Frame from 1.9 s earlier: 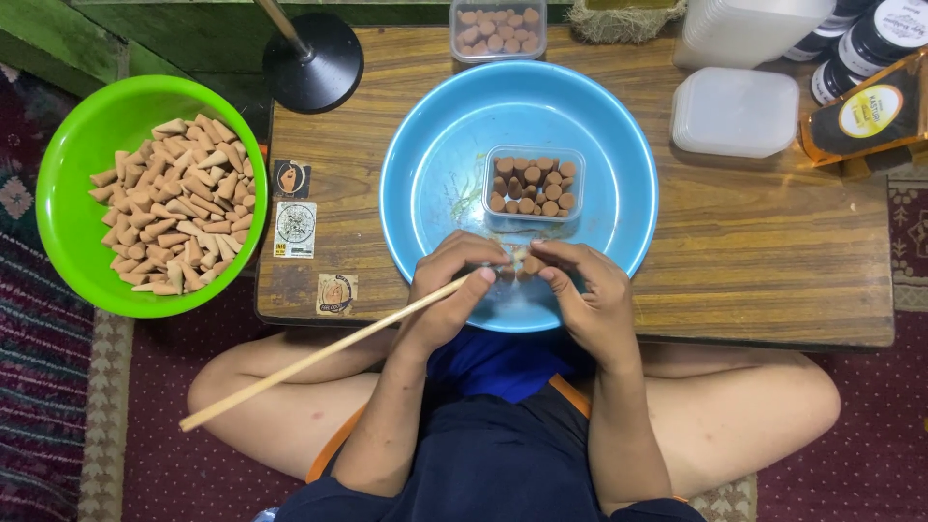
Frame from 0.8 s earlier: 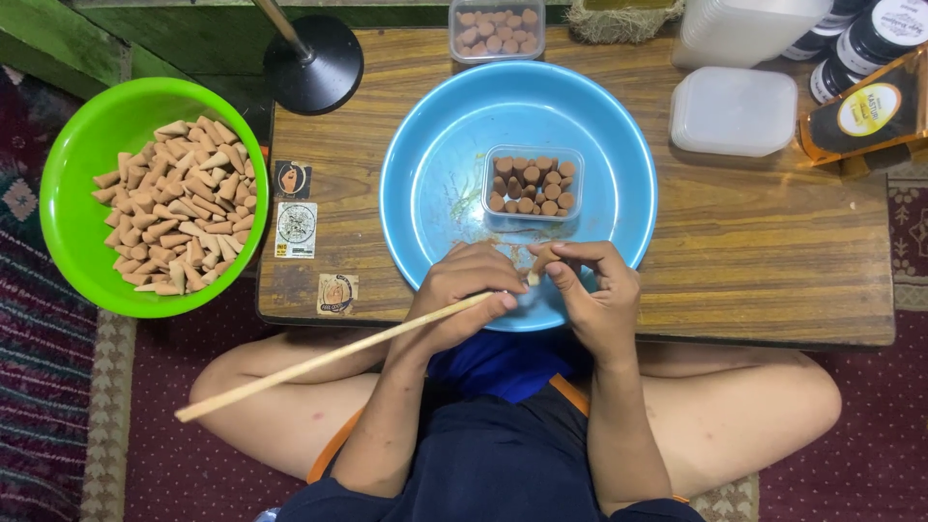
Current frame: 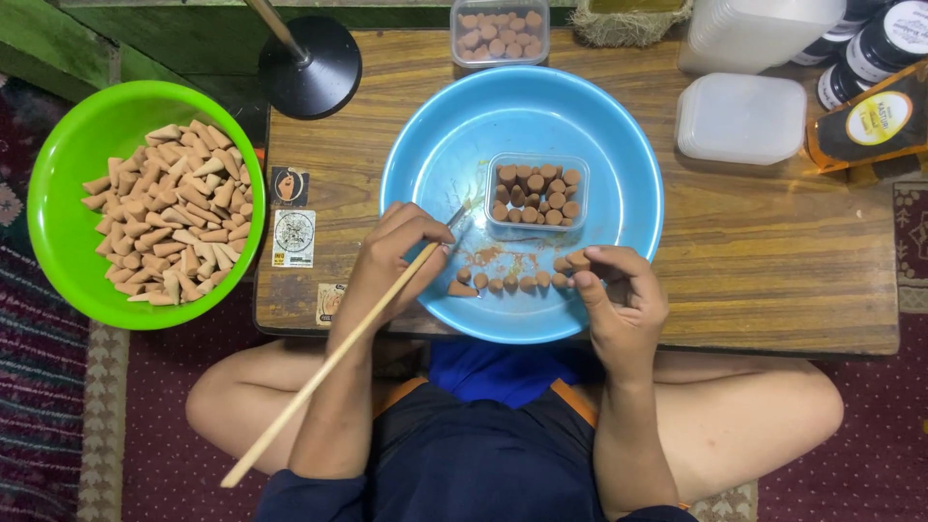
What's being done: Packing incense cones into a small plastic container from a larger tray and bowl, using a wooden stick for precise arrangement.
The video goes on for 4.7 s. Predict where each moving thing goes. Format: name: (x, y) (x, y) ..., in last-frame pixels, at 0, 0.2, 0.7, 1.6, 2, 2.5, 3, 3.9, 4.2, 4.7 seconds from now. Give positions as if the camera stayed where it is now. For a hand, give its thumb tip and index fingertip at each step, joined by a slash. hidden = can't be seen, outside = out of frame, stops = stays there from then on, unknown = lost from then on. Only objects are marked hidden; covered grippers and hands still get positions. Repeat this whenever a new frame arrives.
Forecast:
long wooden-handled brush: (352, 339) (379, 323) (428, 313) (451, 293) stops
brown incense cone: (576, 261) (577, 253) (553, 243) (560, 215) (550, 194) hidden hidden hidden hidden hidden
left hand: (447, 243)/(452, 241) (446, 237)/(457, 223) (448, 226)/(454, 230) (549, 228)/(552, 192) (535, 193)/(542, 183) (546, 196)/(552, 188) (554, 204)/(554, 194) (534, 190)/(550, 186) (531, 190)/(543, 177) (501, 167)/(502, 168)
right hand: (581, 270)/(591, 250) (583, 259)/(582, 242) (557, 250)/(561, 246) (569, 218)/(579, 217) (583, 194)/(587, 156) (554, 236)/(574, 164) (551, 236)/(565, 174) (552, 232)/(565, 176) (553, 232)/(568, 175) (552, 226)/(569, 165)

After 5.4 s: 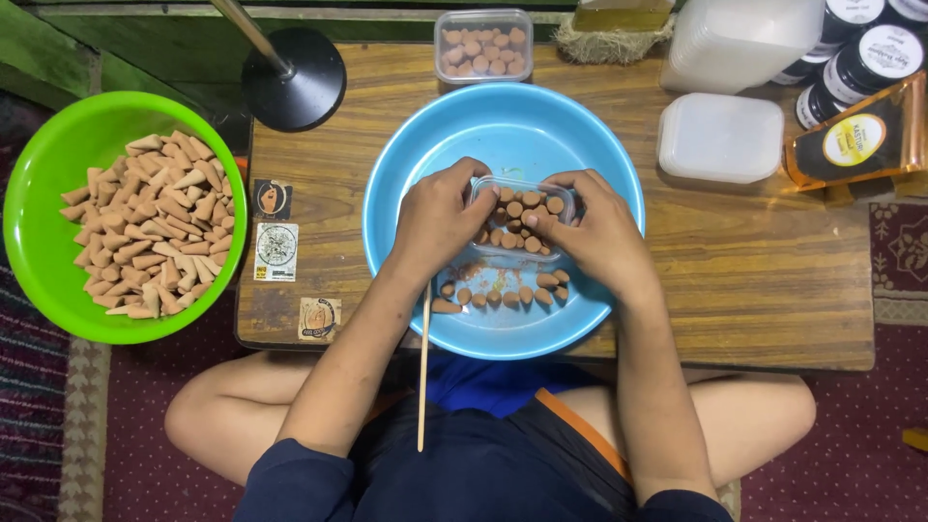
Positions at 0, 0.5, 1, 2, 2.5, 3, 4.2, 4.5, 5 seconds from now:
left hand: (491, 191)/(485, 180) (490, 190)/(486, 187) (492, 194)/(484, 190) (486, 205)/(480, 188) (494, 199)/(494, 175) (513, 210)/(518, 207) (494, 211)/(497, 209) (504, 210)/(502, 212) (503, 223)/(511, 226)
right hand: (529, 219)/(544, 189) (533, 223)/(541, 187) (530, 222)/(539, 187) (535, 219)/(537, 187) (538, 219)/(533, 182) (531, 218)/(529, 180) (529, 222)/(524, 185) stops

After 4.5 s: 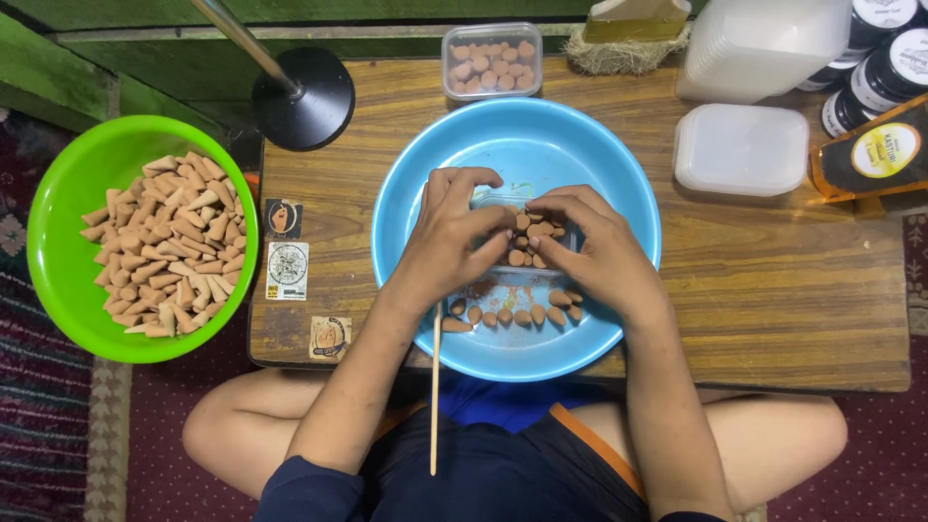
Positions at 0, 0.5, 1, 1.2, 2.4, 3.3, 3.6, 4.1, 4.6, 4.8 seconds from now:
left hand: (509, 230)/(507, 231) (508, 241)/(516, 245) (510, 242)/(513, 259) (511, 243)/(516, 260) (525, 254)/(527, 241) (526, 251)/(532, 229) (525, 250)/(525, 220) (493, 220)/(497, 193) stops
right hand: (535, 241)/(530, 203) (536, 239)/(529, 205) (539, 248)/(531, 202) (544, 248)/(531, 202) (559, 239)/(543, 192) (570, 223)/(548, 185) (568, 225)/(545, 186) (570, 220)/(544, 189) (571, 242)/(545, 186) (570, 229)/(554, 184)

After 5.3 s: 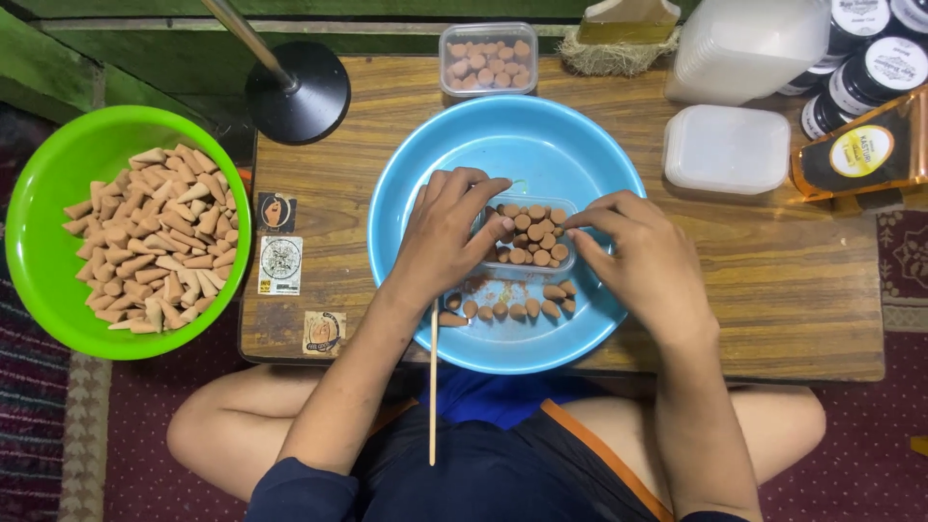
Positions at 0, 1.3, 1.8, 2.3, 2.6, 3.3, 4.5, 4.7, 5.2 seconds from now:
long wooden-handled brush: (435, 323) (435, 323) (435, 323) (435, 323) (435, 323) (435, 323) (438, 324) (425, 330) (340, 355)
brown incense cone: hidden hidden hidden hidden hidden (564, 296) (542, 306) (542, 304) (530, 307)
left hand: (509, 221)/(507, 184) (531, 276)/(510, 186) (532, 275)/(510, 184) (533, 275)/(516, 187) (535, 273)/(522, 181) (451, 298)/(450, 292) (420, 295)/(444, 292) (425, 299)/(429, 290) (421, 342)/(433, 330)
right hand: (579, 235)/(574, 230) (571, 233)/(580, 229) (565, 228)/(576, 227) (591, 226)/(575, 215) (594, 218)/(575, 204) (581, 282)/(563, 275) (542, 309)/(542, 288) (542, 307)/(541, 282) (520, 320)/(530, 280)

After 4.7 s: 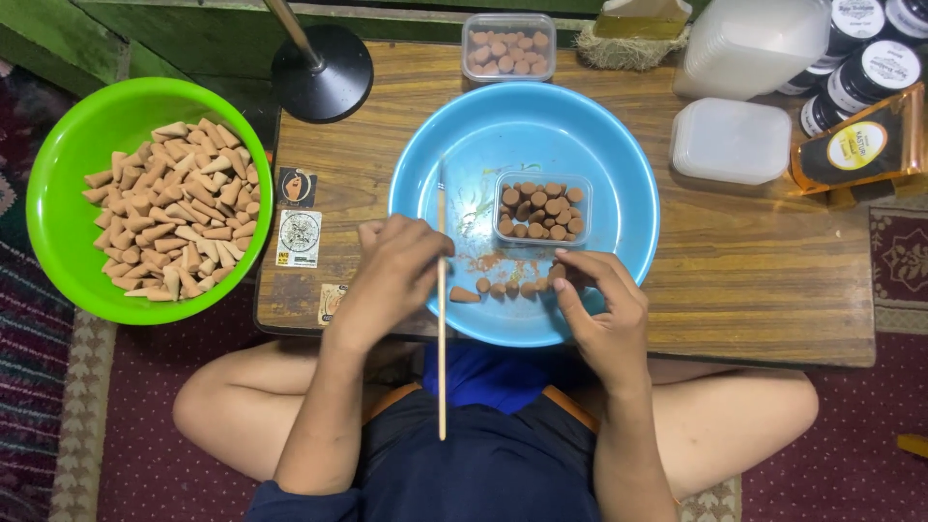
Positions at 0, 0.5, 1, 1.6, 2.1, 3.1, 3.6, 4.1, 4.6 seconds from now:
long wooden-handled brush: (441, 300) (363, 315) (372, 334) (364, 350) (373, 352) (352, 359) (354, 366) (326, 326) (342, 349)
brown incense cone: (558, 271) (547, 273) (546, 273) (543, 281) stops
left hand: (443, 269)/(449, 258) (444, 301)/(454, 293) (486, 302)/(499, 303) (485, 300)/(493, 300) (505, 302)/(510, 303) (492, 300)/(504, 313) (510, 315)/(510, 311) (500, 298)/(502, 299) (499, 290)/(507, 286)
right hand: (558, 274)/(559, 250) (537, 285)/(548, 246) (539, 284)/(548, 246) (535, 293)/(541, 258) (532, 289)/(536, 258) (534, 295)/(538, 265) (532, 296)/(535, 263) (530, 294)/(531, 261) (542, 291)/(538, 255)

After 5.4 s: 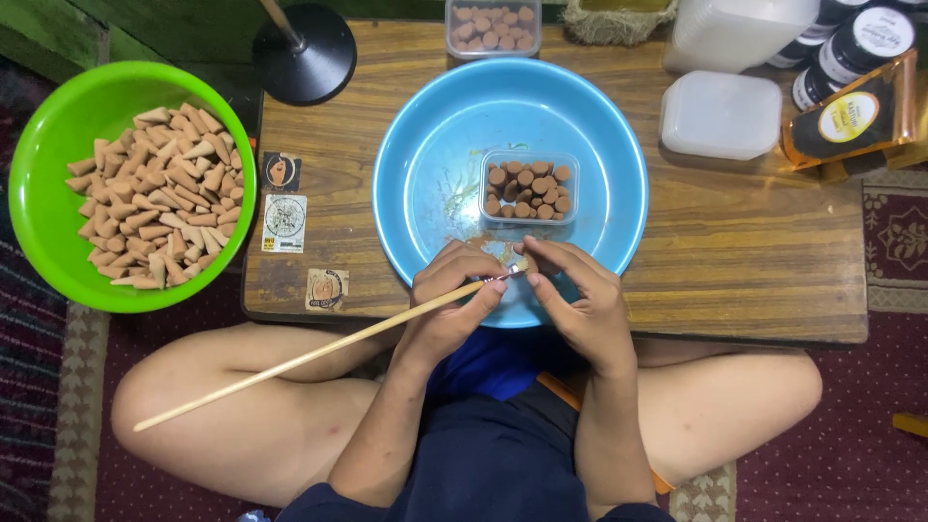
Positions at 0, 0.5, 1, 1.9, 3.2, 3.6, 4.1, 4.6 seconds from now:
long wooden-handled brush: (334, 345) (340, 381) (327, 373) (334, 357) (301, 341) (314, 333) (319, 342) (323, 348)
brown incense cone: (529, 262) (520, 262) (516, 262) (534, 234) (513, 240) (519, 231) (518, 239) (524, 245)
left hand: (507, 277)/(506, 275) (509, 273)/(512, 276) (504, 275)/(511, 278) (504, 242)/(504, 241) (466, 253)/(472, 261) (465, 250)/(475, 257) (462, 240)/(470, 244) (466, 246)/(476, 250)
right hand: (527, 272)/(524, 241) (522, 270)/(518, 239) (517, 271)/(497, 237) (547, 245)/(514, 214) (506, 261)/(513, 221) (516, 244)/(512, 220) (515, 250)/(508, 228) (521, 255)/(517, 234)

